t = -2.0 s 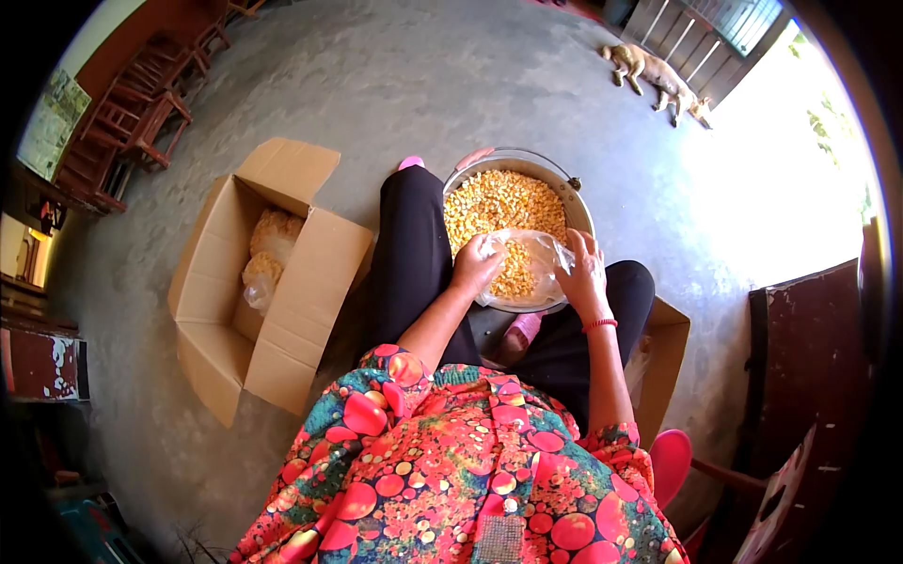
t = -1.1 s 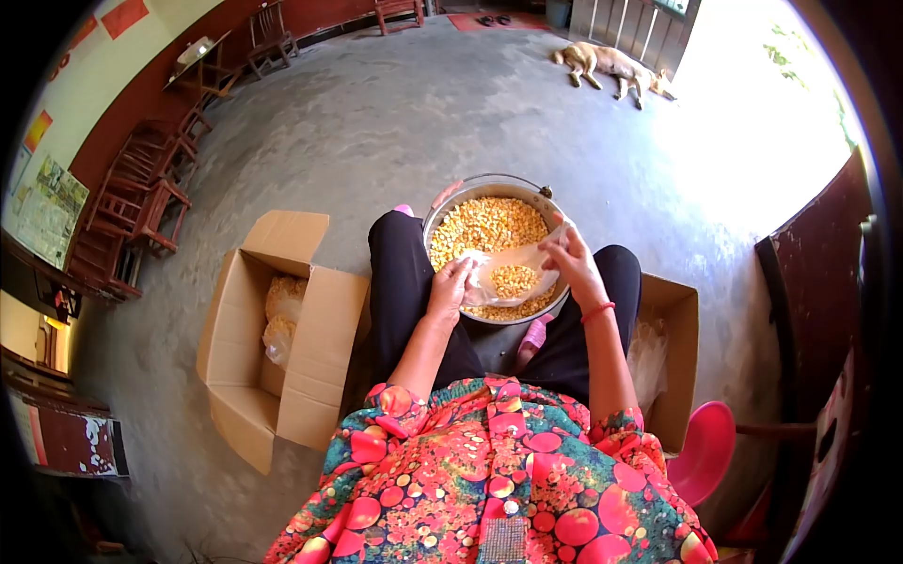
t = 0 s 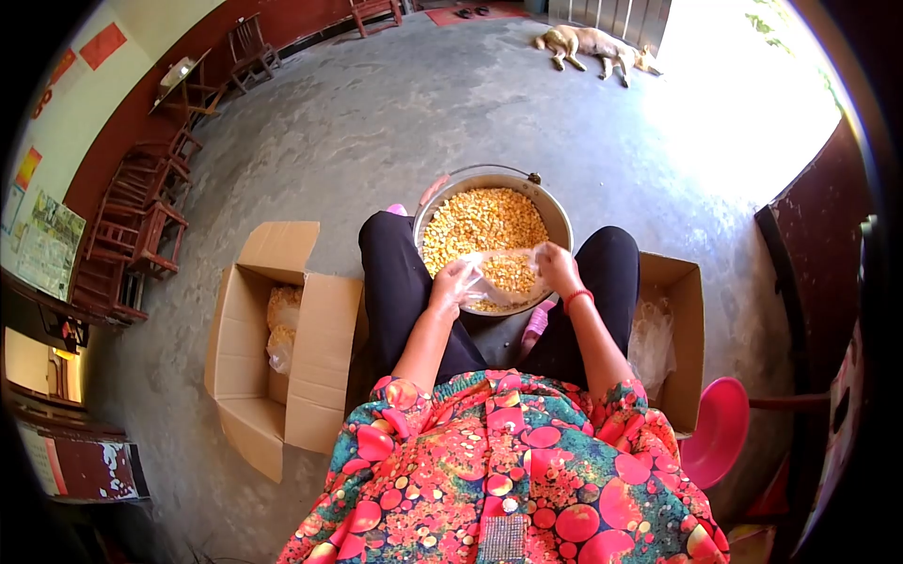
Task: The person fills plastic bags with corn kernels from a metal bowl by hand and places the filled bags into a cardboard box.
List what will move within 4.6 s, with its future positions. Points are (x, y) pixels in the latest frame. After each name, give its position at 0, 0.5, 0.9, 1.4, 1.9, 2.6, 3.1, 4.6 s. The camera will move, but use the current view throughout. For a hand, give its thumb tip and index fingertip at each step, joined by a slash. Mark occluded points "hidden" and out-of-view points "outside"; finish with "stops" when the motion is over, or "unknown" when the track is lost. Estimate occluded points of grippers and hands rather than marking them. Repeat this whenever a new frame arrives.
clear plastic bag: (504, 275) (472, 212) (489, 233) (489, 236) (494, 236) (489, 238) (478, 241) (477, 240)
left hand: (473, 264)/(476, 269) (434, 206)/(440, 216) (464, 237)/(454, 223) (447, 225)/(456, 232) stops
right hand: (540, 253)/(541, 257) (506, 172)/(502, 177) (533, 188)/(527, 189) (536, 229)/(536, 245) (477, 292)/(469, 286) (499, 287)/(499, 290) (495, 228)/(488, 235) (488, 240)/(482, 247)

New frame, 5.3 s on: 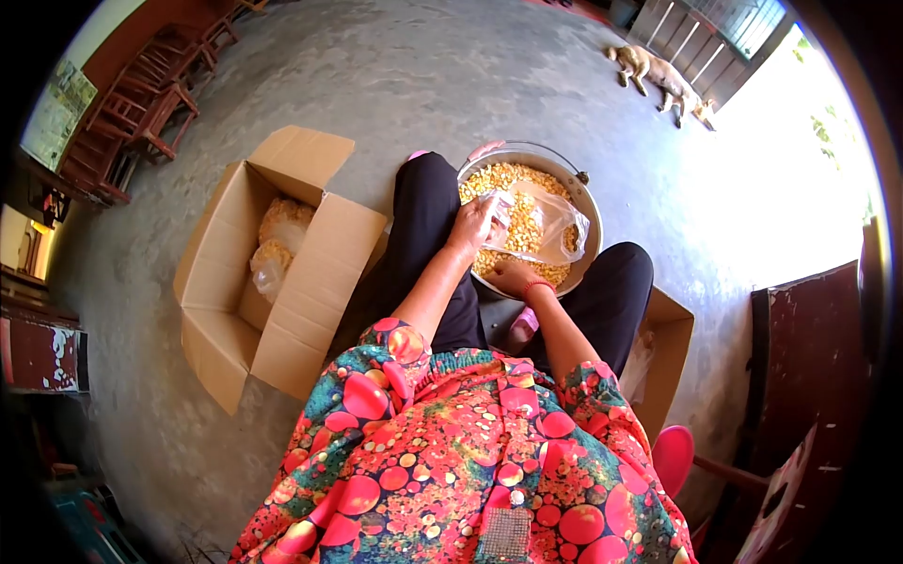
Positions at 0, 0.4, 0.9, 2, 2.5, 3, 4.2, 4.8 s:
right hand: (490, 275)/(496, 271) (504, 264)/(498, 268) (530, 221)/(522, 213) (495, 270)/(494, 272) (530, 241)/(521, 246) (530, 265)/(533, 266) (537, 223)/(530, 227) (511, 274)/(508, 261)

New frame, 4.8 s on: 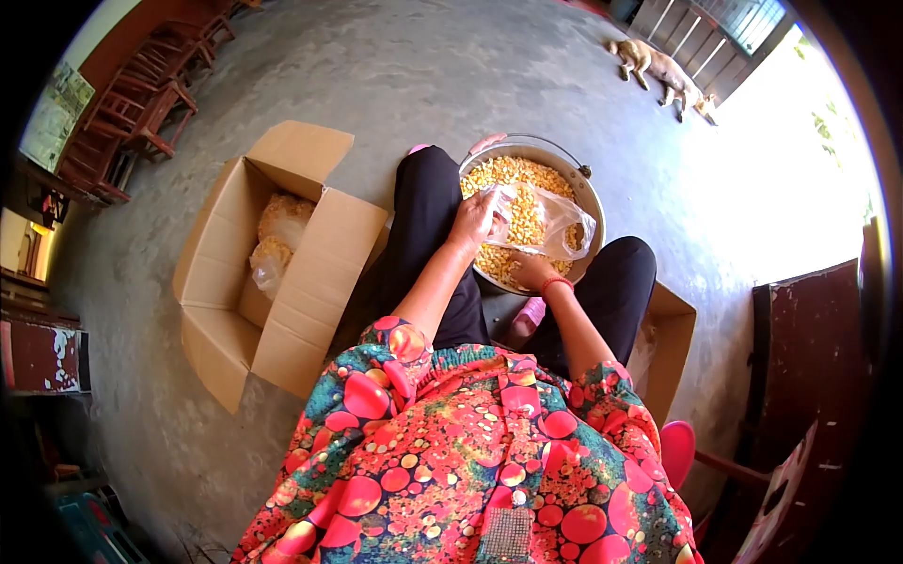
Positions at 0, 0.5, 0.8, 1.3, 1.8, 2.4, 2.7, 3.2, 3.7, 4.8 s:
right hand: (513, 268)/(510, 255) (505, 262)/(501, 266) (515, 255)/(507, 258) (539, 211)/(533, 208) (492, 274)/(490, 265) (530, 247)/(521, 256) (529, 240)/(522, 247) (527, 250)/(524, 255) (497, 276)/(502, 271) (532, 221)/(527, 219)

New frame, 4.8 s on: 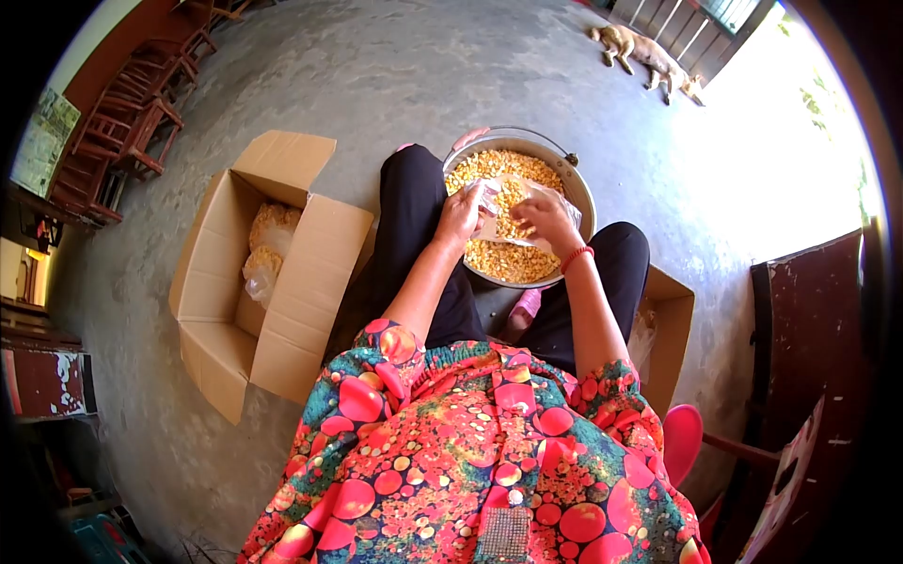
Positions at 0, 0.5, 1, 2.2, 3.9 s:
right hand: (519, 212)/(515, 211) (488, 265)/(490, 255) (499, 245)/(494, 251) (484, 230)/(487, 223) (527, 202)/(520, 196)

